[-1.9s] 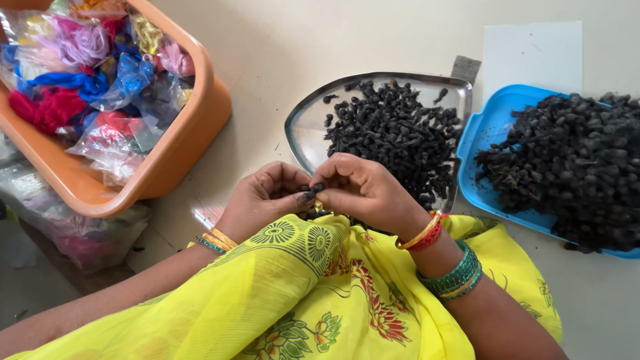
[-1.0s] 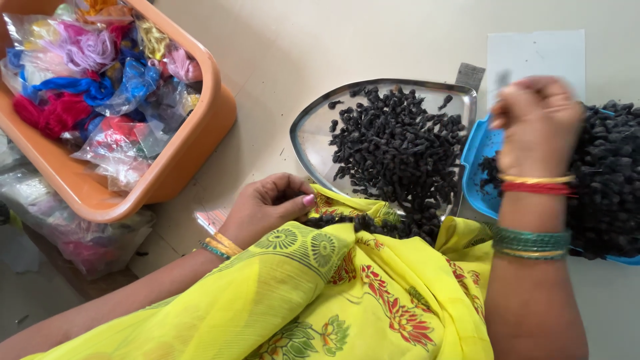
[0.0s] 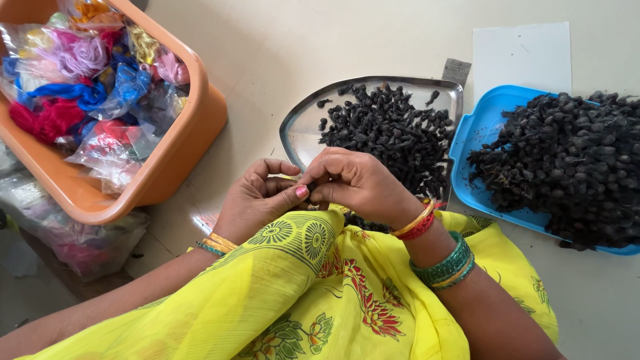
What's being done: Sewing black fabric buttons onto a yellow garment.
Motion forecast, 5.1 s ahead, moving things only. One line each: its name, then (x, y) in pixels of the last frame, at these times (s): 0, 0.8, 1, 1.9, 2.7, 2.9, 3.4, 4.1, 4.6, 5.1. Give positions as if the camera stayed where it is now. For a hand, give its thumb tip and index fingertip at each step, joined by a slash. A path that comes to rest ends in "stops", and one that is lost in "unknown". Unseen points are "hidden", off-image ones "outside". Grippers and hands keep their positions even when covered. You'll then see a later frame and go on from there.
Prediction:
thin sewing needle: (300, 183) (395, 118) (388, 115) (325, 190) (371, 121) (367, 127) (353, 147) (332, 180) (400, 117) (365, 157)
left hand: (302, 188)/(295, 173) (301, 194)/(298, 190) (309, 197)/(311, 191) (315, 201)/(308, 186) (303, 193)/(297, 185) (305, 193)/(299, 191) (316, 195)/(299, 184) (318, 194)/(321, 197) (304, 193)/(310, 194) (322, 216)/(295, 163)
right hand: (314, 195)/(305, 190) (403, 119)/(400, 111) (394, 121)/(383, 113) (333, 196)/(334, 194) (377, 126)/(376, 114) (360, 135)/(352, 126) (319, 207)/(316, 200) (340, 179)/(336, 178) (406, 117)/(406, 114) (323, 215)/(296, 205)

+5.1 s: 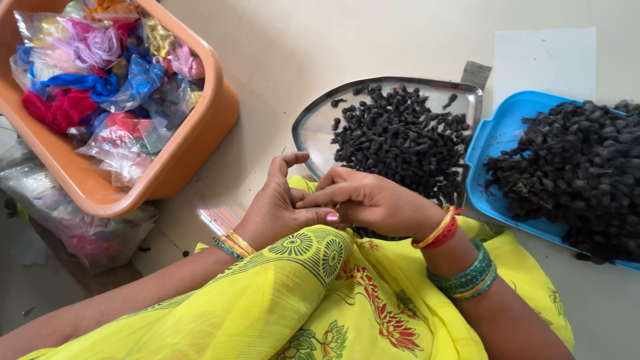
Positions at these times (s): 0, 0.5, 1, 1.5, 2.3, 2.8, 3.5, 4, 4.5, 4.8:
string of black fabric buttons: (372, 234) (387, 230) (387, 225) (390, 227) (426, 234) (387, 228) (364, 233) (377, 236) (339, 225) (368, 226)
thin sewing needle: (377, 157) (335, 203) (443, 105) hidden hidden hidden (341, 193) (413, 125) (367, 163) (337, 188)
left hand: (333, 215)/(305, 160) (326, 206)/(316, 178) (304, 192)/(291, 172) (328, 157)/(303, 116) (433, 223)/(421, 134) (347, 214)/(350, 185) (339, 203)/(342, 206) (326, 194)/(327, 200) (328, 193)/(319, 198) (336, 195)/(337, 197)
right hand: (334, 215)/(307, 204) (347, 209)/(341, 203) (441, 113)/(439, 109) (382, 134)/(370, 115) (398, 153)/(399, 138) (353, 196)/(344, 187) (355, 199)/(350, 192) (425, 125)/(420, 121) (332, 207)/(324, 187) (352, 189)/(347, 183)

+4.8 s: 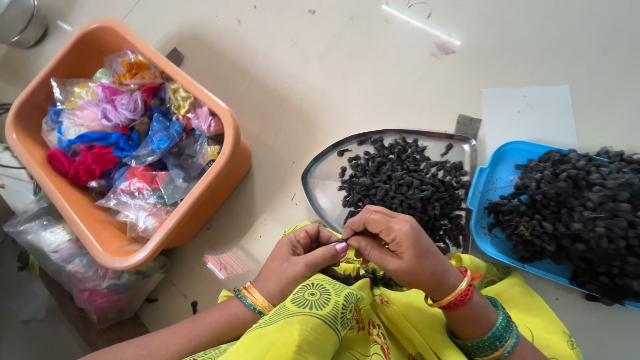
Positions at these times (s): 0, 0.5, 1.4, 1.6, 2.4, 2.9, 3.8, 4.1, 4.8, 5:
string of black fabric buttons: (372, 278) (383, 276) (341, 283) (336, 282) (373, 277) (384, 280) (390, 283) (391, 278) (384, 280) (385, 281)
left hand: (340, 247)/(340, 247) (342, 241)/(340, 245) (295, 207)/(319, 207) (298, 207)/(317, 206) (328, 241)/(332, 248) (338, 251)/(345, 237) (335, 244)/(343, 246) (325, 243)/(332, 242) (327, 237)/(324, 228) (332, 242)/(324, 226)
right hand: (355, 242)/(350, 237) (385, 198)/(378, 192) (332, 267)/(316, 241) (329, 262)/(321, 251) (412, 175)/(413, 176) (329, 228)/(318, 196) (356, 230)/(352, 227) (408, 188)/(397, 183) (340, 242)/(329, 226) (342, 244)/(336, 236)

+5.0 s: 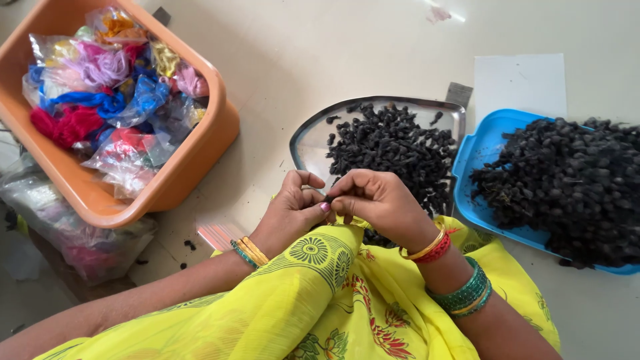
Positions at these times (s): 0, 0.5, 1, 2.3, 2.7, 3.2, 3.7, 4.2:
string of black fabric buttons: (378, 239) (387, 239) (382, 238) (366, 234) (377, 237) (374, 234) stops
thin sewing needle: (328, 199) (349, 192) (418, 137) (343, 180) (346, 181) (338, 182) (329, 183) (349, 178)
left hand: (328, 204)/(320, 188) (330, 204)/(322, 191) (311, 199)/(303, 189) (330, 187)/(339, 194) (332, 193)/(338, 201) (312, 185)/(328, 174) (328, 189)/(323, 172) (330, 194)/(334, 184)
right hand: (338, 202)/(332, 195) (356, 195)/(352, 194) (422, 138)/(418, 134) (349, 181)/(350, 176) (354, 182)/(355, 177) (400, 135)/(397, 118) (339, 189)/(335, 183) (356, 176)/(352, 177)

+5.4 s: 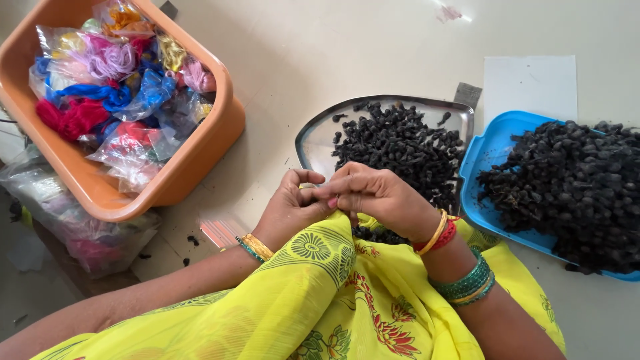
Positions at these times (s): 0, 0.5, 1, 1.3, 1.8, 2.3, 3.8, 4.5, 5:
string of black fabric buttons: (378, 235) (378, 234) (386, 236) (386, 238) (389, 235) (401, 233) (391, 236) (386, 239) (384, 236)
thin sewing needle: hidden (337, 200) (355, 195) (410, 137) hidden hidden (354, 190) (417, 156) (397, 168)
left hand: (333, 201)/(319, 182) (333, 201)/(320, 181) (336, 203)/(328, 187) (314, 193)/(308, 187) (331, 128)/(343, 130) (393, 121)/(381, 104) (356, 204)/(349, 201) (342, 201)/(342, 204) (350, 208)/(336, 192)
right hand: (338, 204)/(318, 192) (342, 204)/(339, 200) (363, 200)/(362, 194) (416, 139)/(417, 134) (365, 171)/(350, 153) (394, 161)/(392, 154) (365, 205)/(360, 183) (422, 158)/(418, 155) (361, 193)/(348, 178)

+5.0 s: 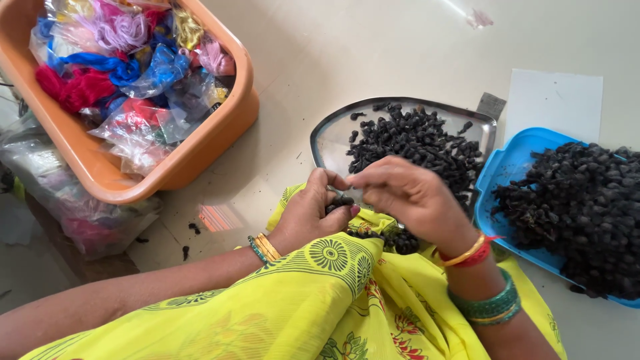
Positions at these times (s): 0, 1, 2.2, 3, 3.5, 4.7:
string of black fabric buttons: (390, 240) (402, 240) (394, 238) (406, 240) (401, 239) (413, 233)
thin sewing needle: (406, 171) (360, 196) (346, 204) (371, 201) hidden (396, 172)
left hand: (355, 208)/(341, 190) (350, 197)/(346, 193) (343, 208)/(331, 186) (348, 204)/(344, 200) (342, 198)/(350, 190) (349, 201)/(336, 185)
right hand: (369, 194)/(357, 178) (372, 197)/(367, 193) (356, 211)/(348, 203) (377, 203)/(374, 198) (422, 159)/(425, 141) (403, 173)/(403, 170)

